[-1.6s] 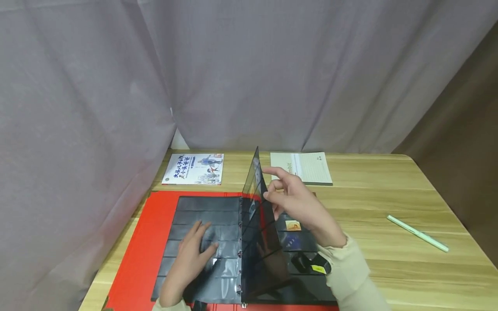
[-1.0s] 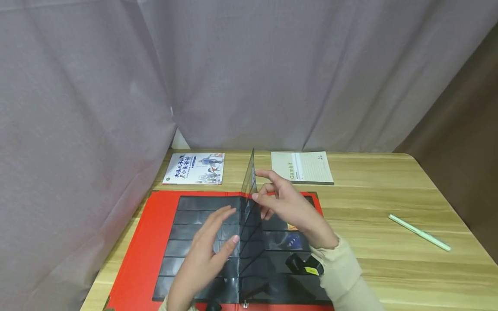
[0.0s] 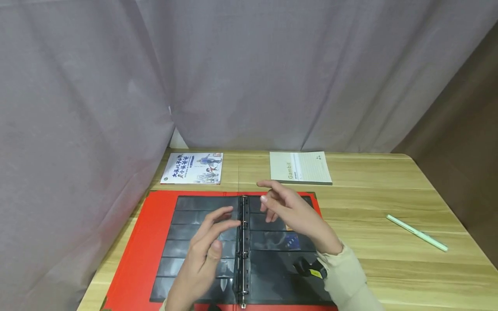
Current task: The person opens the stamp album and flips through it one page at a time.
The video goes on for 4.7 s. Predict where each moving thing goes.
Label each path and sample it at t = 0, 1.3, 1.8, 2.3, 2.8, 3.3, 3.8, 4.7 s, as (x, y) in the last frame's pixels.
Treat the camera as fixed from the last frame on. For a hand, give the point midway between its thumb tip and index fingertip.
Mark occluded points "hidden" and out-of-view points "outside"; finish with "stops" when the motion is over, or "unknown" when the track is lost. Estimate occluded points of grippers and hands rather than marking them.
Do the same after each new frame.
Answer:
black plastic album page: (239, 229) (216, 234) (208, 235) (205, 237) (200, 241) (199, 243) stops
left hand: (240, 228) (203, 235) (181, 238) (167, 239) (161, 239) (171, 240) (175, 244) (183, 244)
right hand: (266, 191) (307, 190) (311, 189) (310, 191) (310, 195) (311, 199) (312, 204) (308, 210)

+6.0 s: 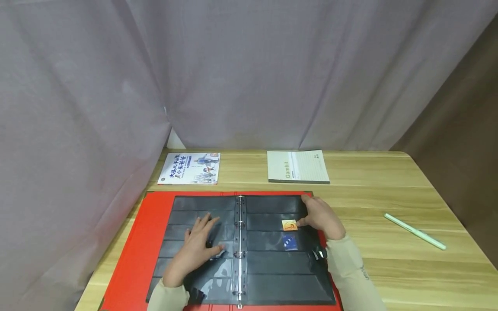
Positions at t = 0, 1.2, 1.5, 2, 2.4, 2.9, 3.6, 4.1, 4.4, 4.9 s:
black album page with orange and dark blue stamps: (283, 246) (283, 246) (283, 246) (283, 245) (284, 244) (284, 243) (286, 241) (284, 239) (282, 237) (277, 234)
right hand: (307, 211) (304, 210) (306, 208) (307, 204) (314, 207) (320, 218) (323, 218) (320, 212) (316, 210) (306, 203)

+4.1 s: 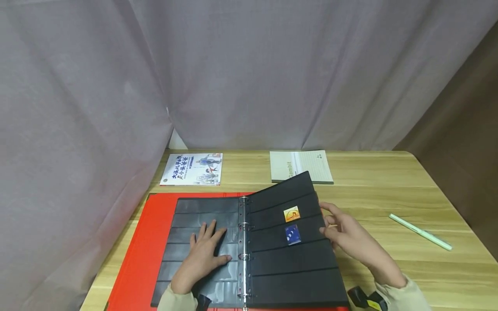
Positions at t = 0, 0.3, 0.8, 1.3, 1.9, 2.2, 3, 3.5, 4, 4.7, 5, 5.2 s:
black album page with orange and dark blue stamps: (289, 240) (287, 238) (283, 235) (278, 233) (269, 232) (261, 231) (250, 230) (246, 230) (235, 232) (224, 235) (216, 237) (212, 238)
right hand: (325, 213) (321, 211) (311, 204) (304, 198) (289, 193) (278, 190) (259, 192) (251, 190) (254, 189) (285, 191) (293, 192) (296, 193)

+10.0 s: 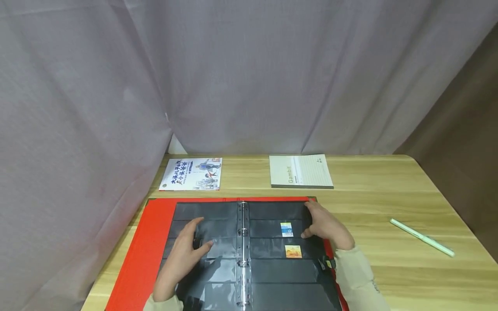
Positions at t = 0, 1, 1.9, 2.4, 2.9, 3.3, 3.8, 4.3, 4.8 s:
black album page with light blue and orange stamps: (286, 253) (287, 253) (286, 253) (287, 251) (287, 251) (289, 247) (289, 244) (288, 241) (283, 239)
left hand: (216, 229) (232, 244) stops
right hand: (312, 219) (310, 220) (314, 209) (323, 214) (326, 228) (331, 224) (329, 217) (326, 211) (319, 204)

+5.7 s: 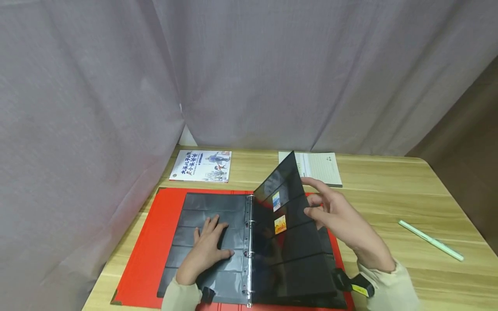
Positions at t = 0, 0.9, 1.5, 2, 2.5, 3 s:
black album page with light blue and orange stamps: (282, 229) (273, 227) (265, 227) (255, 228) (251, 228) (240, 229)
left hand: (239, 237) (246, 228) (264, 219) (266, 209) (259, 209) (245, 216)
right hand: (309, 193) (295, 189) (282, 186) (265, 187) (255, 188) (270, 188)

